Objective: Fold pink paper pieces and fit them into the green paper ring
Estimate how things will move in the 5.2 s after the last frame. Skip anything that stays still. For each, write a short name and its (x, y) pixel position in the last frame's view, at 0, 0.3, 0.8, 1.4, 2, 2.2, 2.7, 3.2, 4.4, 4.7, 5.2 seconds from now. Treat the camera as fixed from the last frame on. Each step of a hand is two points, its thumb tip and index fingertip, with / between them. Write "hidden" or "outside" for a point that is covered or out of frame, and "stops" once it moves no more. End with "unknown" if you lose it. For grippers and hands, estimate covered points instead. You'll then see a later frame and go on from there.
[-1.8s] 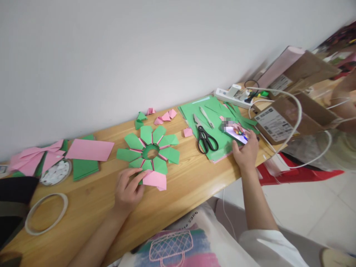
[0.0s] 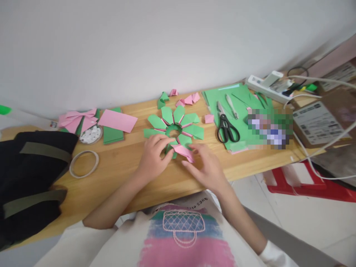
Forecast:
folded pink paper piece: (182, 151) (186, 146) (189, 143) (188, 144) (187, 145) (187, 145) (188, 146) (188, 146) (187, 146) (187, 146) (186, 150)
left hand: (171, 148)/(175, 142) (177, 142)/(178, 136) (179, 138)/(181, 139) (179, 139)/(180, 142) (178, 141)/(180, 143) (179, 141)/(180, 143) (179, 142)/(180, 145) (178, 142)/(180, 144) (177, 145)/(181, 141) stops
right hand: (189, 158)/(191, 148) (191, 150)/(189, 147) (195, 146)/(193, 142) (194, 146)/(192, 146) (194, 147)/(192, 146) (194, 147)/(191, 147) (193, 151)/(190, 149) (192, 150)/(189, 149) (194, 148)/(192, 143) (195, 148)/(193, 145) (193, 157)/(190, 153)

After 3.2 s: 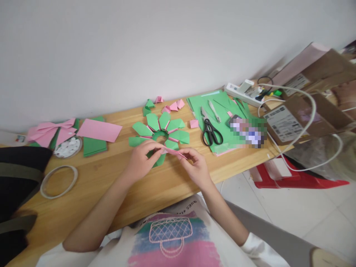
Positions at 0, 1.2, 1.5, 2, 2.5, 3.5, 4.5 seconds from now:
folded pink paper piece: (174, 152) (173, 153) (173, 153) (171, 156) (170, 158) (171, 158) (154, 162)
left hand: (164, 149)/(166, 151) (163, 152)/(166, 147) (163, 153)/(166, 149) (164, 154)/(167, 150) (160, 154)/(165, 150) (160, 154)/(166, 153) (142, 156)/(151, 160)
right hand: (178, 155)/(176, 154) (180, 153)/(178, 148) (181, 154)/(178, 151) (179, 163)/(175, 159) (181, 164)/(175, 163) (185, 154)/(182, 154) (158, 155)/(164, 164)

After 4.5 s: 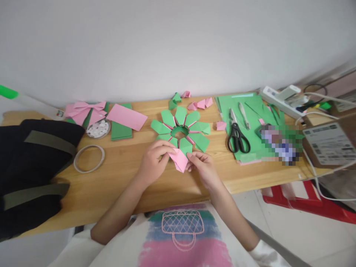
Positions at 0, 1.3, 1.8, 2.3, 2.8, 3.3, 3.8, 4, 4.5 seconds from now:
folded pink paper piece: (179, 159) (176, 158) (191, 161) (194, 159) (194, 158) (202, 159) (207, 155) stops
left hand: (168, 151)/(177, 157) (165, 152)/(174, 156) (175, 156)/(183, 154) (176, 155)/(183, 154) (178, 156)/(184, 153) (190, 148)/(194, 148) (195, 144)/(198, 150) (196, 142)/(199, 146) (193, 145)/(196, 146)
right hand: (186, 153)/(188, 163) (179, 153)/(180, 159) (186, 154)/(183, 157) (189, 155)/(186, 158) (191, 151)/(189, 159) (192, 151)/(195, 161) (197, 151)/(197, 158) (199, 149)/(195, 155) (199, 149)/(197, 157)

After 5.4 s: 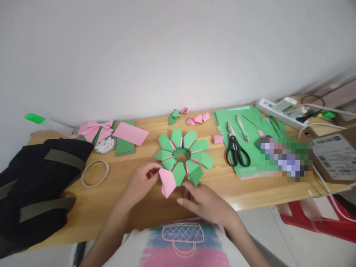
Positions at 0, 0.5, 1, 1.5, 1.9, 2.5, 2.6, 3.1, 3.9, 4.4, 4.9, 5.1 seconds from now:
folded pink paper piece: (167, 182) (155, 172) (158, 177) stops
small folded pink paper piece: (218, 139) (218, 139) (213, 148) (208, 170) (197, 210) (203, 206) (204, 206) (209, 203) (207, 201) (207, 200) (206, 195) (206, 195)
left hand: (160, 173)/(164, 172) (153, 161)/(158, 161) (148, 162)/(150, 159) (172, 186)/(174, 183) (205, 205)/(203, 194) (204, 200)/(203, 205) (205, 202)/(203, 205) (211, 206)/(207, 206) (206, 207)/(206, 207) (210, 204)/(206, 207) (208, 197)/(207, 194) (210, 200)/(208, 196)
right hand: (180, 201)/(177, 192) (218, 138)/(224, 133) (212, 151)/(211, 143) (218, 171)/(212, 165) (201, 199)/(194, 192) (207, 195)/(203, 190) (207, 195)/(203, 189) (215, 187)/(211, 196) (212, 188)/(209, 193) (211, 187)/(209, 194) (213, 187)/(209, 191) (213, 186)/(210, 191)

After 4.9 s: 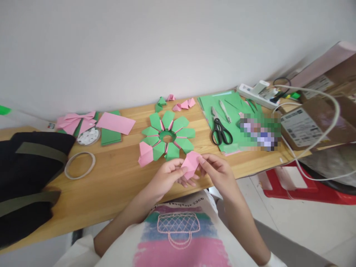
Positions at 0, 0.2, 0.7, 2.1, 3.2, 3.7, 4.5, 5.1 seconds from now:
small folded pink paper piece: (191, 165) (191, 165) (191, 167) (191, 171) (181, 180) stops
left hand: (194, 168)/(193, 168) (195, 170)/(195, 169) (195, 170)/(194, 174) (197, 176)/(197, 176) (182, 174)/(181, 172) (180, 175)/(179, 175) (181, 174)/(183, 175) (180, 171)/(184, 173)
right hand: (197, 158)/(195, 164) (197, 157)/(196, 164) (194, 161)/(193, 166) (193, 165)/(191, 170) (181, 173)/(181, 180) (179, 174)/(178, 179) (182, 175)/(184, 181) (182, 175)/(185, 182)

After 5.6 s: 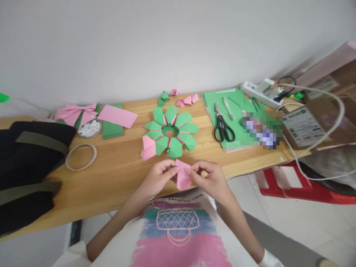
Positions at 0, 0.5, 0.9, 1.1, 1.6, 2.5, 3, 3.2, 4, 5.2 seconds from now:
green paper ring with pink inserts: (170, 131) (170, 131) (170, 131) (170, 131) (170, 131) (170, 131) (170, 132) (171, 132) (169, 133) (173, 138)
folded pink paper piece: (149, 148) (149, 148) (149, 148) (149, 148) (149, 148) (149, 148) (149, 148) (148, 148) (148, 150) (170, 164)
small folded pink paper piece: (184, 175) (180, 176) (181, 175) (181, 173) (186, 171) (191, 169) (192, 167) (192, 167) (206, 131) (208, 130)
left hand: (184, 167)/(183, 170) (181, 168)/(180, 173) (180, 168)/(182, 170) (180, 168)/(183, 169) (180, 166)/(182, 169) (171, 145)/(174, 144) (171, 142)/(173, 139) (170, 141)/(170, 133) (152, 149)/(146, 151) (173, 169)/(168, 178)
right hand: (185, 171)/(189, 177) (184, 171)/(191, 180) (185, 170)/(191, 180) (185, 170)/(191, 180) (189, 165)/(195, 176) (195, 163)/(201, 175) (195, 161)/(200, 173) (194, 161)/(199, 172) (210, 133)/(209, 132) (255, 132)/(266, 129)

